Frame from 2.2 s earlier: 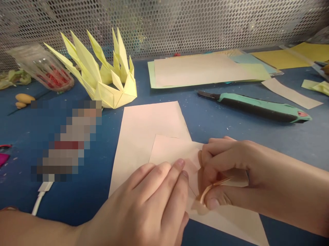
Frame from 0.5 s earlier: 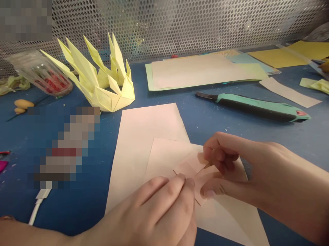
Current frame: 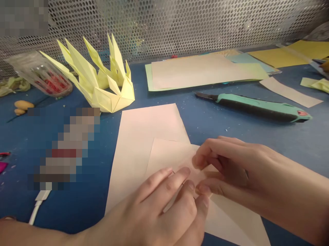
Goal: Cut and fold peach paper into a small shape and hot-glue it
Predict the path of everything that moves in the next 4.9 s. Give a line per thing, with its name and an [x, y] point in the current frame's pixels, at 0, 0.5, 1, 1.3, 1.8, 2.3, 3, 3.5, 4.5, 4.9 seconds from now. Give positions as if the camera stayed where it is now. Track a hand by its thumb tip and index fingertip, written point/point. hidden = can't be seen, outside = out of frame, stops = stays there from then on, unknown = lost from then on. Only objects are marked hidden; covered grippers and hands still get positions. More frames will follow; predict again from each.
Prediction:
small folded peach paper: [193, 179] [194, 176] [196, 175] [198, 176] [196, 176] [198, 178] [198, 167] [195, 162] [189, 169] [187, 169]
left hand: [195, 226]/[204, 198] [189, 221]/[198, 199] [194, 223]/[208, 197] [188, 219]/[201, 201] [191, 222]/[203, 204] [195, 232]/[206, 212] [186, 220]/[192, 179] [188, 225]/[194, 180] [201, 234]/[195, 183] [196, 230]/[194, 183]
right hand: [197, 173]/[202, 173] [211, 168]/[228, 165] [206, 176]/[230, 172] [208, 165]/[231, 167] [213, 175]/[231, 172] [207, 193]/[220, 178] [210, 166]/[211, 162] [202, 161]/[201, 170] [218, 167]/[189, 169] unknown

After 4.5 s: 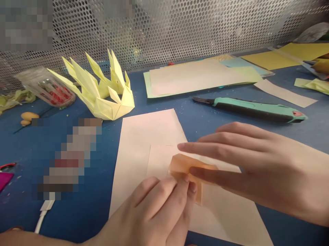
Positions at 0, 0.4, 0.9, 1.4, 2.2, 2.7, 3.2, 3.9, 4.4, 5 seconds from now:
small folded peach paper: [188, 174] [187, 174] [188, 169] [188, 168] [190, 171] [195, 168] [195, 166] [195, 165] [192, 171] [188, 173]
left hand: [202, 239]/[195, 188] [197, 236]/[195, 188] [195, 234]/[197, 182] [178, 220]/[196, 182] [184, 208]/[200, 198] [201, 224]/[194, 169] [180, 197]/[194, 170] [169, 181]/[185, 163] [181, 173]/[173, 176] [167, 174]/[173, 173]

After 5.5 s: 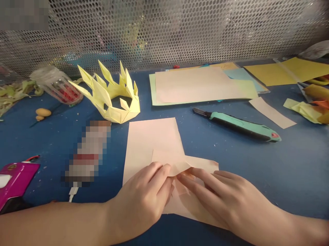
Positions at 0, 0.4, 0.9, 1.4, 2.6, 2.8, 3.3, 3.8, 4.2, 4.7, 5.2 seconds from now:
small folded peach paper: [179, 178] [178, 175] [178, 176] [179, 178] [180, 180] [181, 180] [179, 181] [183, 187] [185, 189] [187, 190] [170, 178]
left hand: [168, 182]/[172, 180] [169, 180]/[169, 176] [170, 182]/[170, 176] [168, 188]/[176, 186] [171, 168]/[171, 162] [172, 173]/[167, 174] [170, 170]/[173, 169] [172, 176]/[188, 182] [172, 179]/[191, 185] [168, 180]/[190, 188] [164, 170]/[184, 173]
right hand: [206, 189]/[182, 178] [203, 187]/[183, 178] [204, 188]/[183, 180] [202, 184]/[189, 186] [198, 181]/[188, 173] [197, 182]/[182, 169] [195, 175]/[187, 179] [192, 179]/[183, 178] [193, 177]/[190, 188] [191, 178]/[182, 176] [183, 198]/[172, 179]

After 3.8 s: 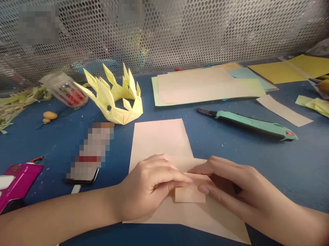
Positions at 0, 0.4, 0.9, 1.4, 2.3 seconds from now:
small folded peach paper: [190, 189] [193, 192] [195, 193] [176, 179] [178, 171]
left hand: [178, 177]/[196, 184] [177, 181]/[199, 187] [174, 181]/[198, 191] [169, 172]/[191, 175] [173, 178]/[183, 174]
right hand: [200, 181]/[190, 180] [201, 178]/[198, 192] [199, 180]/[189, 178] [191, 200]/[178, 178] [194, 168]/[180, 167]

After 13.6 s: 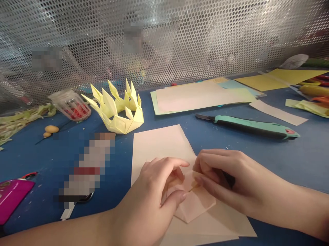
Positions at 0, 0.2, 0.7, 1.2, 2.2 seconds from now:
small folded peach paper: [192, 197] [193, 197] [196, 197] [200, 191] [203, 195]
left hand: [177, 189]/[187, 167] [181, 188]/[186, 175] [188, 187]/[191, 189] [186, 173]/[178, 196] [188, 174]/[186, 202]
right hand: [199, 176]/[221, 185] [203, 179]/[212, 176] [197, 177]/[208, 194] [202, 175]/[202, 188] [204, 181]/[219, 199]

